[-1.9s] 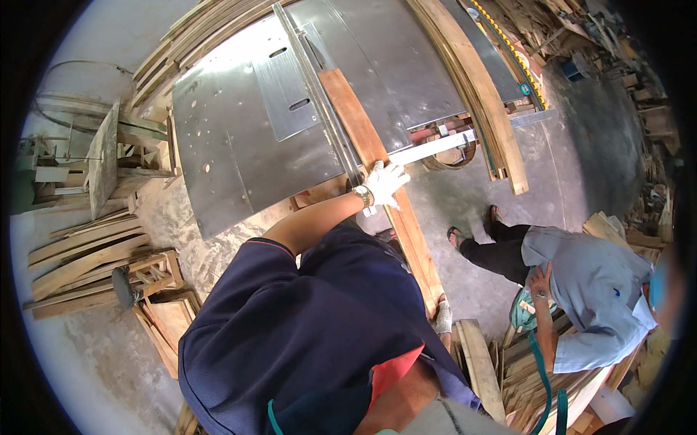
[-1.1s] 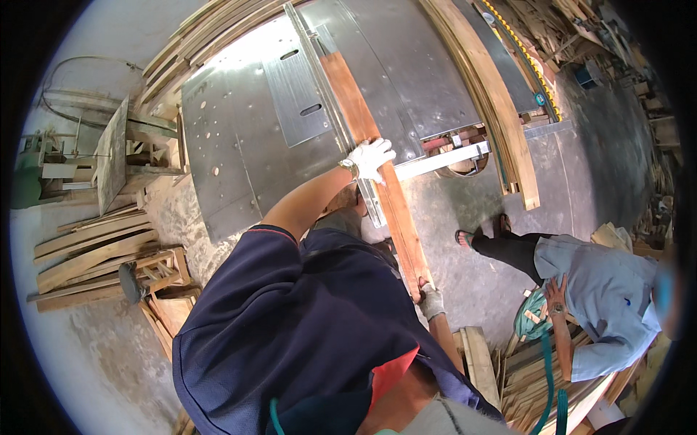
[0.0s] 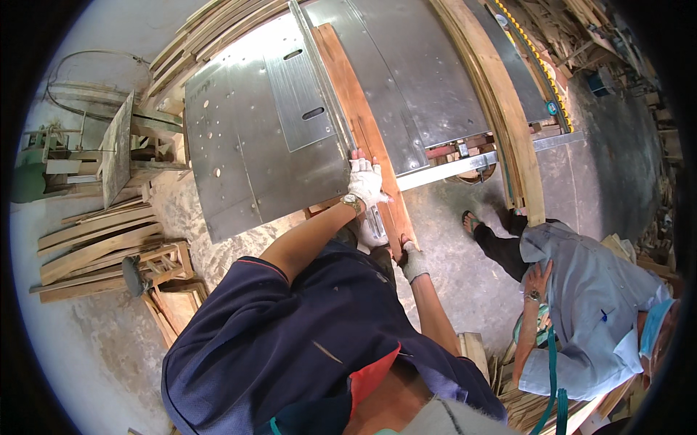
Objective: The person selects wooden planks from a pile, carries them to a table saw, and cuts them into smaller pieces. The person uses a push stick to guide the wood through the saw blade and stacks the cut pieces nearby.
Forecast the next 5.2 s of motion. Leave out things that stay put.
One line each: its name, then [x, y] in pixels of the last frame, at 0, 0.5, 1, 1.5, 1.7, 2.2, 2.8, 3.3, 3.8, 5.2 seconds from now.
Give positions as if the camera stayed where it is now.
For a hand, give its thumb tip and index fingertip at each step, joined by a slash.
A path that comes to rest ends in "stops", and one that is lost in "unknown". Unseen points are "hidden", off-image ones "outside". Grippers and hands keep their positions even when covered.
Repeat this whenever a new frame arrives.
reddish wooden plank: [367, 135] [358, 115] [353, 102] [352, 93] [351, 92] [346, 83] [341, 79] [352, 88] [357, 89] [390, 203]
thin wooden strip: hidden hidden hidden hidden hidden hidden hidden [431, 106] [578, 195] [672, 166]
right hand: [404, 237]/[401, 238] [395, 213]/[393, 218] [387, 195]/[385, 206] [387, 193]/[385, 205] [386, 192]/[387, 204] [380, 176]/[378, 194] [374, 184]/[372, 189] [426, 219]/[424, 215] [507, 274]/[505, 276] [421, 314]/[426, 311]

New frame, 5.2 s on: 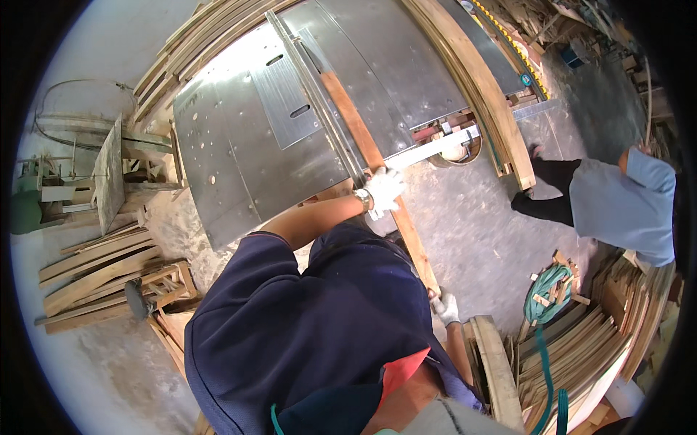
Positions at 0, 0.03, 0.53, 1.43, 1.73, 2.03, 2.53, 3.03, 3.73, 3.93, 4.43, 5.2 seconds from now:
reddish wooden plank: [383, 179] [382, 178] [368, 159] [354, 132] [348, 120] [345, 116] [344, 110] [338, 101] [332, 87] [329, 83] [325, 77] [303, 94]
left hand: [396, 208]/[400, 185] [393, 208]/[397, 185] [381, 186]/[384, 163] [370, 153]/[346, 130] [364, 143]/[341, 121] [359, 137]/[336, 114] [373, 158]/[346, 134] [363, 143]/[339, 121] [368, 146]/[340, 124] [363, 141]/[338, 118] [356, 132]/[333, 109] [303, 76]/[294, 59]
right hand: [429, 292]/[434, 290] [427, 290]/[430, 290] [415, 271]/[423, 276] [401, 243]/[409, 251] [394, 233]/[404, 243] [391, 227]/[401, 236] [388, 221]/[398, 230] [381, 208]/[393, 218] [372, 188]/[384, 200] [370, 180]/[380, 192] [379, 177]/[378, 197] [360, 180]/[365, 175]

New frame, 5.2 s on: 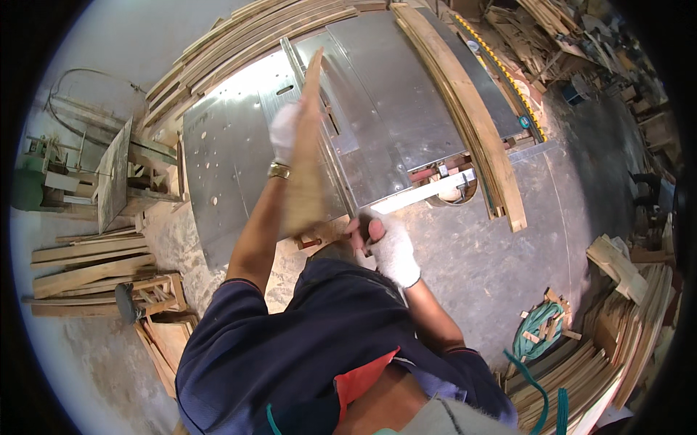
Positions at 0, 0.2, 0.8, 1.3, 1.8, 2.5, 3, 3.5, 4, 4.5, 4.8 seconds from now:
reddish wooden plank: [306, 136] [253, 98] [388, 228] [373, 220] [362, 202] [354, 186] [348, 175] [343, 164] stops
left hand: [308, 117]/[301, 99] [216, 90]/[233, 107] [366, 164]/[360, 177] [378, 217]/[377, 204] [373, 198]/[369, 185] [371, 205]/[346, 180] [365, 191]/[341, 168] [357, 179]/[336, 157] [352, 167]/[332, 146] [381, 214]/[355, 191] [378, 212]/[354, 186]
right hand: [354, 226]/[359, 220] [441, 221]/[472, 201] [435, 346]/[435, 352] [409, 331]/[417, 334] [403, 311]/[413, 321] [393, 290]/[403, 303] [388, 278]/[397, 291] [381, 266]/[390, 277] [376, 253]/[386, 266] [378, 247]/[389, 259] [383, 253]/[387, 259]

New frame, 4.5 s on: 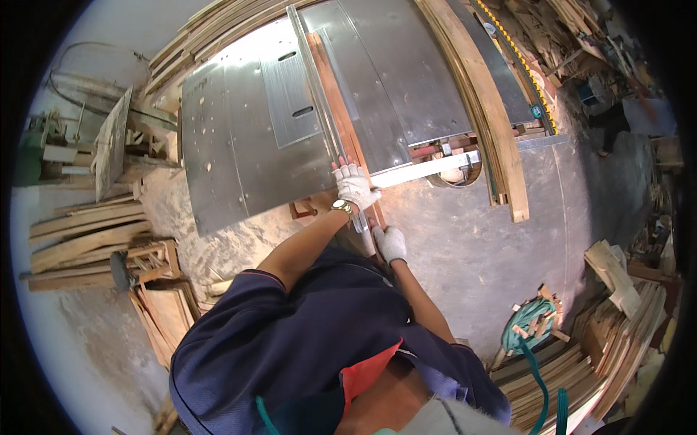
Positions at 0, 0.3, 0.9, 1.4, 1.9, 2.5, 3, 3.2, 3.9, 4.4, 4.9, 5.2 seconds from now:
reddish wooden plank: [346, 130] [345, 128] [347, 125] [341, 117] [339, 110] [334, 97] [335, 96] [331, 92] [327, 82] [324, 76] stops
left hand: [379, 188]/[354, 162] [377, 186]/[353, 158] [378, 192]/[359, 167] [373, 181]/[354, 154] [368, 167]/[348, 141] [371, 175]/[350, 151] [370, 173]/[351, 150] [366, 169]/[349, 148] [356, 149]/[340, 128] [351, 139]/[335, 120] [350, 136]/[335, 118] [348, 135]/[330, 115]
right hand: [373, 222]/[384, 236] [378, 229]/[382, 236] [382, 236]/[388, 246] [378, 225]/[385, 235] [371, 208]/[380, 221] [364, 192]/[369, 198] [363, 201]/[370, 215] [359, 195]/[370, 211] [353, 173]/[362, 191] [348, 164]/[357, 183] [345, 161]/[355, 176] [341, 159]/[351, 173]

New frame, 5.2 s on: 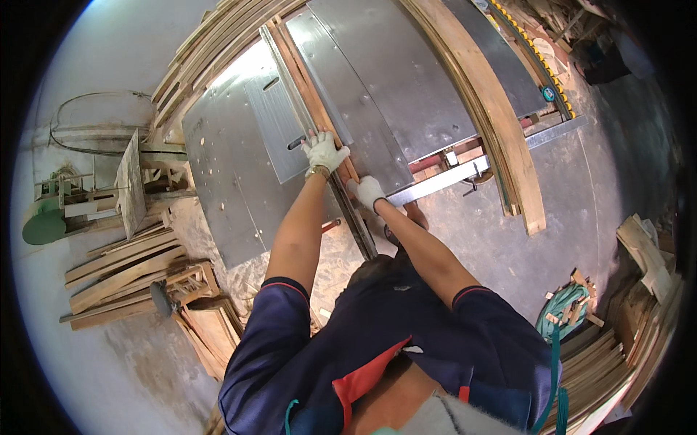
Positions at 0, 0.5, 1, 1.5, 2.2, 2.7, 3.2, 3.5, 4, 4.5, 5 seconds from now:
reddish wooden plank: [310, 96] [335, 131] [397, 132] [404, 128] [421, 143] [446, 124] [546, 101] [580, 111] hidden hidden hidden
thin wooden strip: hidden [339, 115] [398, 135] [588, 165] [594, 206] [615, 163] stops
wide pale wooden plank: [500, 104] [500, 104] [500, 104] [500, 104] [500, 104] [500, 104] [500, 104] [500, 104] [500, 104] [500, 104] [491, 90]
left hand: [348, 155]/[328, 137] [362, 166]/[359, 159] [402, 180]/[401, 173] [404, 183]/[403, 186] [419, 213]/[421, 216] [452, 190]/[459, 191] [527, 151]/[509, 137] [487, 156]/[478, 142] [486, 180]/[469, 170] [496, 184]/[473, 170] [500, 184]/[488, 176]
right hand: [345, 183]/[358, 193] [370, 218]/[380, 234] [432, 223]/[441, 226] [538, 258]/[540, 257] [576, 227]/[571, 236] [549, 195]/[545, 184] [545, 186]/[539, 185] [571, 179]/[568, 180] unknown

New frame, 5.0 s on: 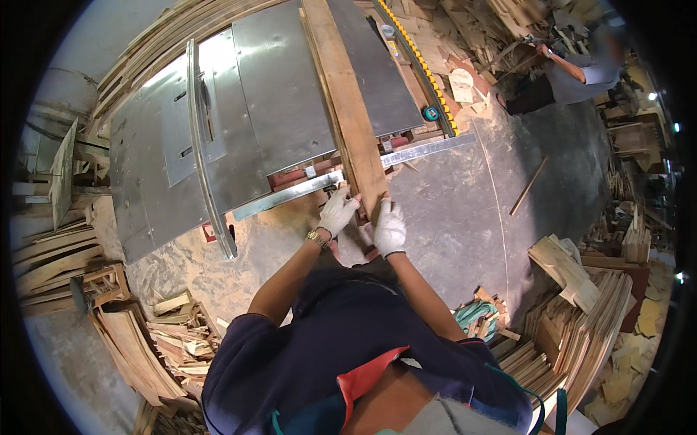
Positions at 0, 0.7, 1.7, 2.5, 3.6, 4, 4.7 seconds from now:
wide pale wooden plank: [351, 107] [347, 211] [263, 263] [247, 223] [236, 196] [233, 185] [226, 161]
left hand: [357, 197]/[349, 190] [352, 195]/[344, 190] [281, 273]/[288, 246] [260, 246]/[267, 214] [246, 224]/[237, 184] [241, 208]/[230, 172] [245, 212]/[225, 172]
right hand: [367, 228]/[388, 196] [356, 344]/[375, 324] [326, 370]/[337, 367] [310, 343]/[323, 343] [283, 306]/[301, 311] [275, 288]/[291, 294] [256, 253]/[274, 263]

